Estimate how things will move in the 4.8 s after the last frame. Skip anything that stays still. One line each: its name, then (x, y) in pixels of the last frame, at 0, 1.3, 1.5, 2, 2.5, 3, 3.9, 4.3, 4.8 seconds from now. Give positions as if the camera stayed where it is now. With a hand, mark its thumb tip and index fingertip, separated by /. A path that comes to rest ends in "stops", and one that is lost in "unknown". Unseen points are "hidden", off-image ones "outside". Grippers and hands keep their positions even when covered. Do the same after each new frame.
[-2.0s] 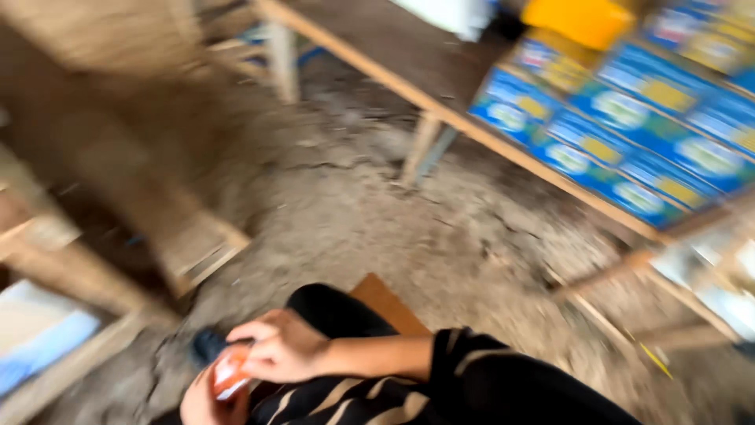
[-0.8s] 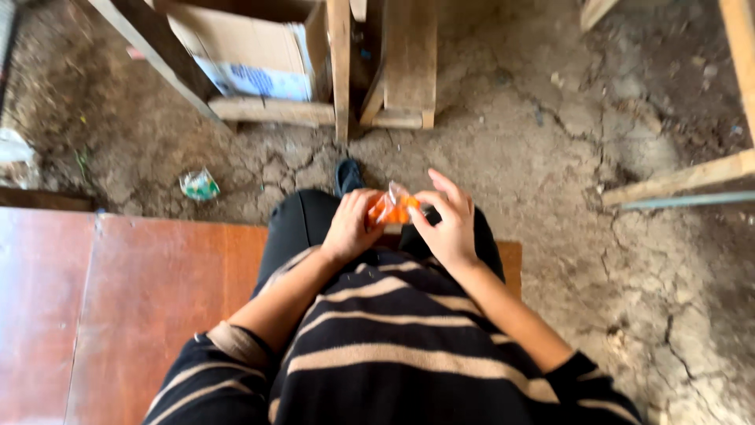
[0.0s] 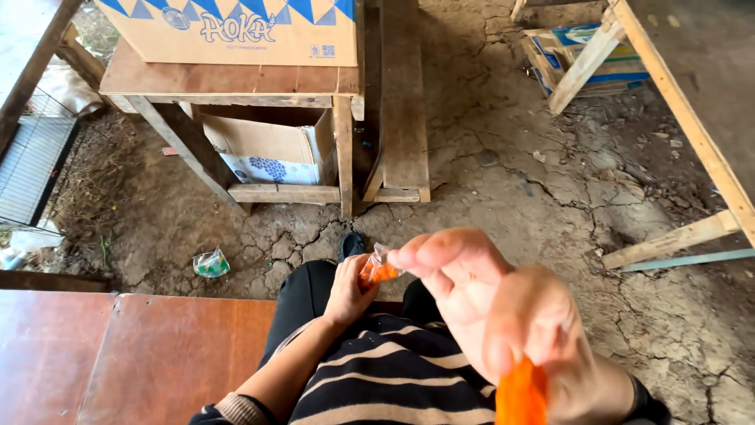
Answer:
clear plastic bag of orange snacks: (379, 268) (376, 251) (381, 250) (382, 251) (373, 249) (368, 255) stops
left hand: (377, 285)/(371, 257) (373, 271)/(363, 244) (377, 271)/(368, 245) (376, 270)/(368, 245) (373, 268)/(360, 242) (370, 274)/(358, 247) stops
right hand: (527, 383)/(495, 352) (412, 277)/(398, 264) (404, 303)/(403, 305) (393, 299)/(387, 283) (392, 301)/(388, 290) stops

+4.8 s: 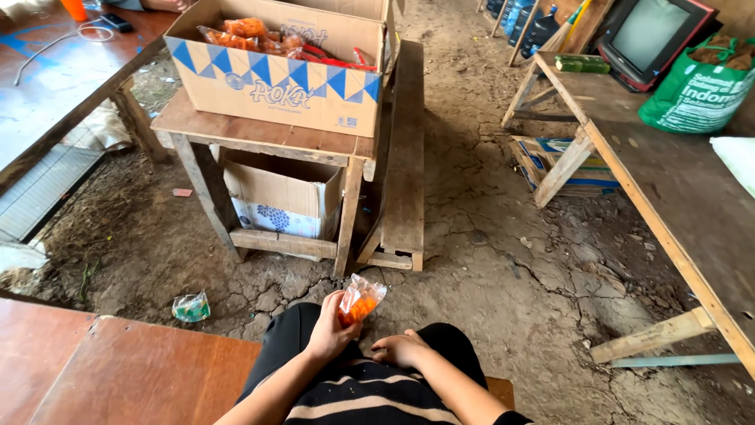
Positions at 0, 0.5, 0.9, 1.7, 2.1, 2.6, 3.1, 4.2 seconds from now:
right hand: (375, 360)/(375, 350) (378, 358)/(377, 348) (378, 358)/(377, 349) (379, 360)/(379, 350) (377, 363)/(376, 351) (376, 362)/(375, 351) (375, 362)/(374, 351) outside

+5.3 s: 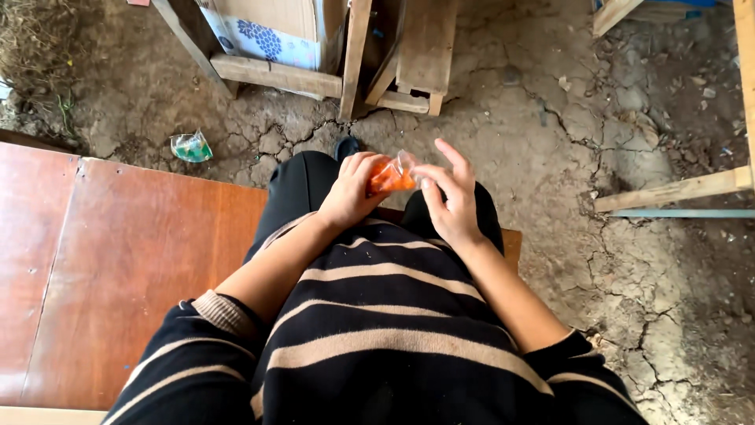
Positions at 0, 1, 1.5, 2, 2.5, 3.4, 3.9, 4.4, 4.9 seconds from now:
clear plastic bag of orange snacks: (392, 176) (390, 175) (388, 180) (384, 171) (383, 168) (372, 158) stops
orange snack piece: hidden hidden (408, 177) (455, 169) hidden hidden hidden hidden hidden
left hand: (387, 194)/(385, 156) (387, 193)/(382, 155) (386, 197)/(383, 159) (382, 189)/(374, 155) (382, 187)/(373, 152) (377, 179)/(362, 143) stops
right hand: (427, 179)/(421, 167) (412, 192)/(419, 185) (414, 187)/(421, 180) (465, 182)/(467, 167) (625, 392)/outside (412, 159)/(401, 162) stops

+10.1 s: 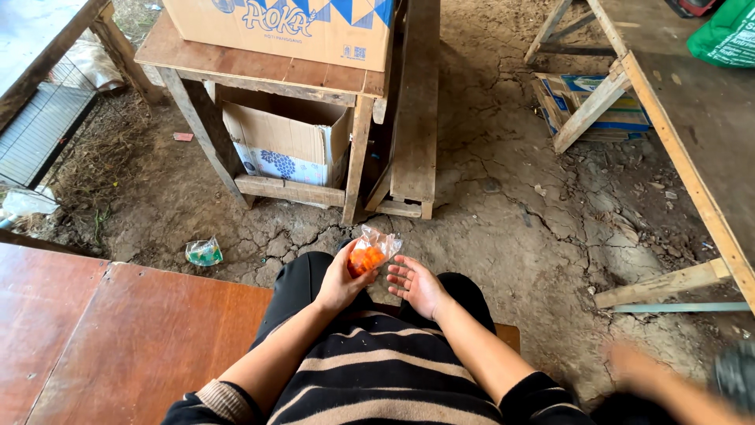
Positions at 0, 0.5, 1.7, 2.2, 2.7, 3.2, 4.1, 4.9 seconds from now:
clear plastic bag of orange snacks: (369, 254) (369, 253) (379, 269) (380, 269) (379, 269) (378, 269) (379, 275) (377, 268)
left hand: (375, 272)/(364, 240) (375, 271)/(363, 243) (378, 284)/(374, 253) (379, 287)/(374, 256) stops
right hand: (407, 259)/(397, 259) (407, 258)/(399, 257) (389, 273)/(394, 263) (393, 274)/(395, 265) (389, 277)/(394, 268) (392, 279)/(396, 269) (389, 280)/(394, 267) (408, 262)/(408, 255)

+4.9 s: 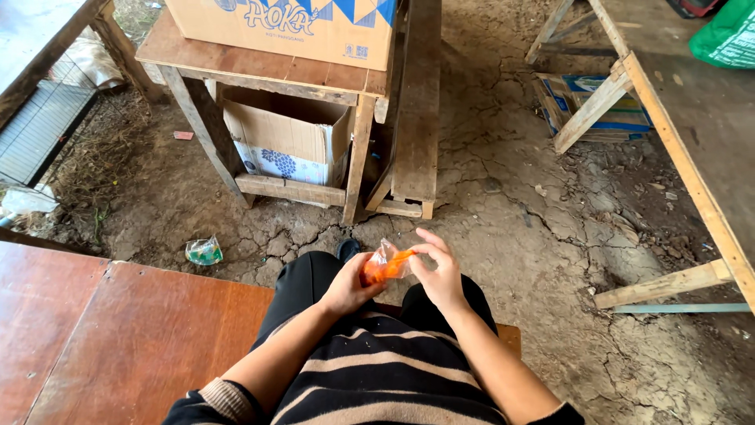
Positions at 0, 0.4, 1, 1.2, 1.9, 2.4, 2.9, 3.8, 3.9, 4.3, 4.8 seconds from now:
orange snack piece: (401, 256) (458, 201) hidden hidden hidden hidden hidden hidden hidden hidden hidden
right hand: (413, 260)/(414, 254) (470, 213)/(463, 198) (606, 397)/(568, 402) (580, 390)/(534, 423) (428, 254)/(414, 254) stops

